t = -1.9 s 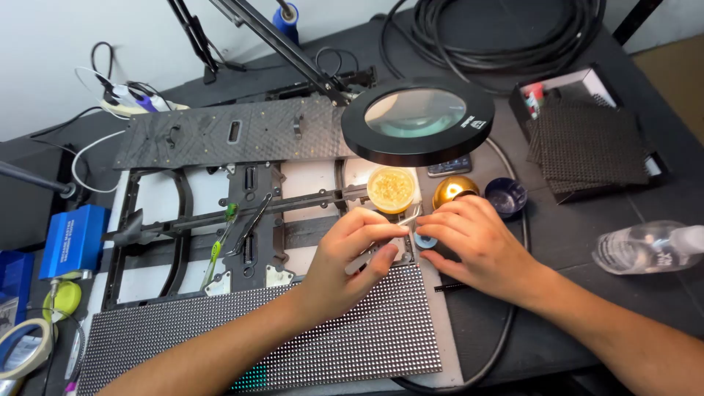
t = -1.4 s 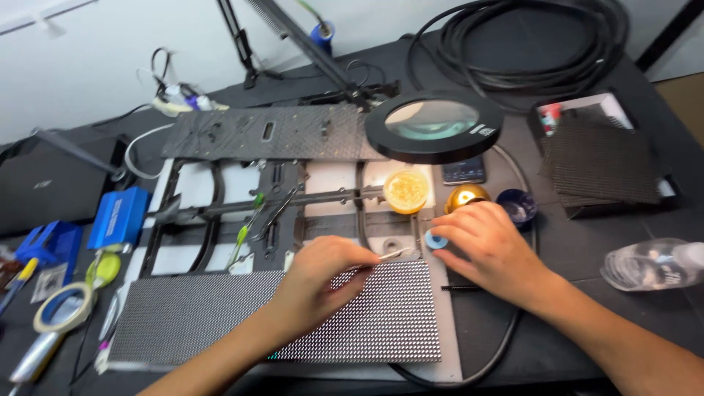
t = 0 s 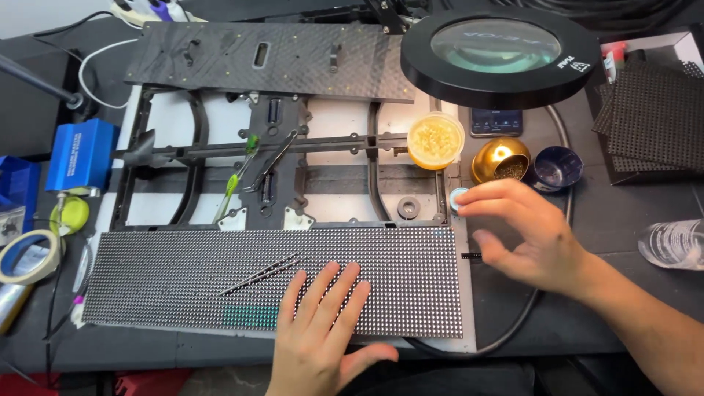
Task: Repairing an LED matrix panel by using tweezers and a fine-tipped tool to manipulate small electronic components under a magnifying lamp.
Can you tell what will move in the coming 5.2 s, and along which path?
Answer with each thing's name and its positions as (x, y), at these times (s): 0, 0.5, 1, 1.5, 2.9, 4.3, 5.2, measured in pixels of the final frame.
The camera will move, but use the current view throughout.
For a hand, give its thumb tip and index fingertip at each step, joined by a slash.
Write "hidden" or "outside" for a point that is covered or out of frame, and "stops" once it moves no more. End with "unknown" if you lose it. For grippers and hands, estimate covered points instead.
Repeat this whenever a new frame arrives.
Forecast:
silver fine-tipped tweezers: (262, 275) (262, 275) (262, 275) (290, 254) (429, 234) (377, 259) hidden
small black ring-shaped loupe: (408, 208) (408, 208) (408, 208) (408, 208) (408, 208) (431, 214) (440, 237)
left hand: (400, 353)/(366, 285) (395, 337)/(368, 283) (364, 342)/(335, 297) (277, 267)/(276, 260) (419, 259)/(419, 241) (450, 199)/(442, 203) (460, 228)/(448, 234)
right hand: (477, 229)/(462, 213) (481, 216)/(471, 196) (474, 215)/(469, 208) (487, 228)/(485, 215) (500, 202)/(507, 183) (481, 235)/(476, 205) (497, 211)/(489, 202)

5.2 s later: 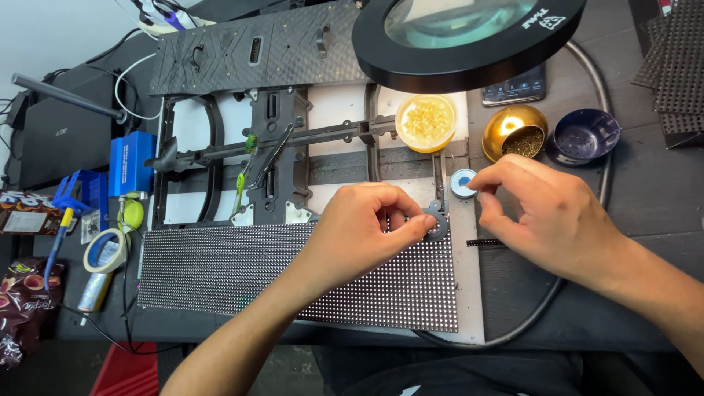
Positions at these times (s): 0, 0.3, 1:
left hand: (433, 222)/(423, 229) (416, 239)/(409, 218) (431, 249)/(435, 240)
right hand: (486, 198)/(477, 188) (474, 231)/(470, 221) (457, 247)/(472, 257)

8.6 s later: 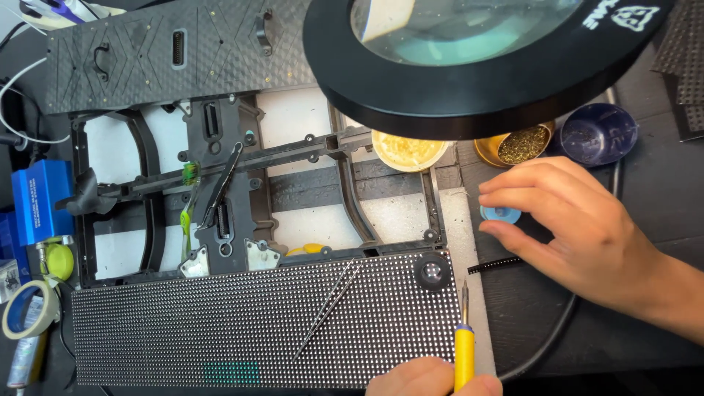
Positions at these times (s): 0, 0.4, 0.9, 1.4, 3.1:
silver fine-tipped tweezers: (329, 307) (329, 307) (311, 327) (379, 295) (485, 272)
yellow and blue soldering iron: hidden outside outside outside (469, 366)
right hand: (486, 228)/(485, 202) (504, 293)/(491, 254) outside outside (490, 264)/(480, 270)

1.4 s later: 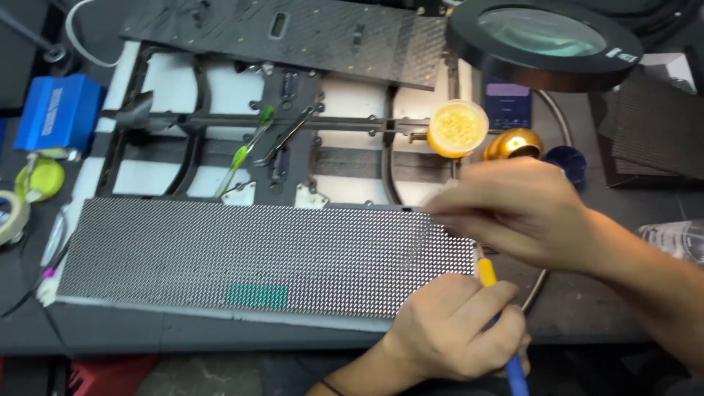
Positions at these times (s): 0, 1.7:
silver fine-tipped tweezers: (428, 229) (482, 253)
yellow and blue soldering iron: (487, 275) (443, 354)
left hand: (530, 341)/(512, 315) (403, 252)/(407, 256)
right hand: (448, 219)/(429, 211) (515, 213)/(504, 221)

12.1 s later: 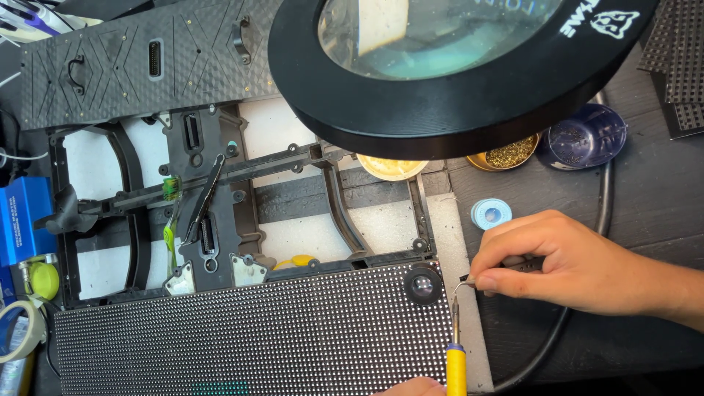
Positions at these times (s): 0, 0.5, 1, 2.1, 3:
silver fine-tipped tweezers: (471, 280) (469, 283) (489, 258) hidden outside
small black ring-shaped loupe: (422, 284) (422, 284) (422, 284) (422, 284) (430, 225)
yellow and blue soldering iron: hidden hidden (453, 387) (681, 337) (673, 373)
right hand: (481, 283)/(477, 290) (478, 285)/(474, 292) (506, 260)/(496, 261) (630, 363)/(682, 329) (628, 384)/(687, 374)

